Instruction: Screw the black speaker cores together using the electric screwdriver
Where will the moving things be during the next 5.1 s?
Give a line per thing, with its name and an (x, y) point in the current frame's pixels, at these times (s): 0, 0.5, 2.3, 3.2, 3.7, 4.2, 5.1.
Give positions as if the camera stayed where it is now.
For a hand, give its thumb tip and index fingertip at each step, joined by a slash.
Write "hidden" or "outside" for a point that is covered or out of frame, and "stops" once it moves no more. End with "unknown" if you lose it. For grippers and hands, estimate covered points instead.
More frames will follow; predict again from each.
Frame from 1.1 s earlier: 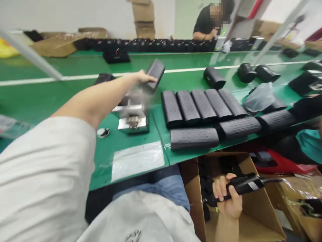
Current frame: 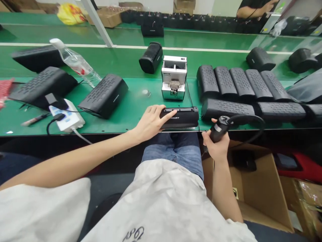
black speaker core: (179, 118) (169, 116) (174, 110) stops
black electric screwdriver: (219, 129) (208, 134) (203, 132) (284, 118) outside (310, 27) outside
left hand: (163, 126)/(176, 112) (158, 139)/(160, 117) unknown
right hand: (203, 131)/(210, 126) (193, 132)/(202, 133) (193, 130)/(197, 132) (247, 117)/(247, 110) outside/(307, 75) (265, 29)/(287, 20) outside/(170, 14)

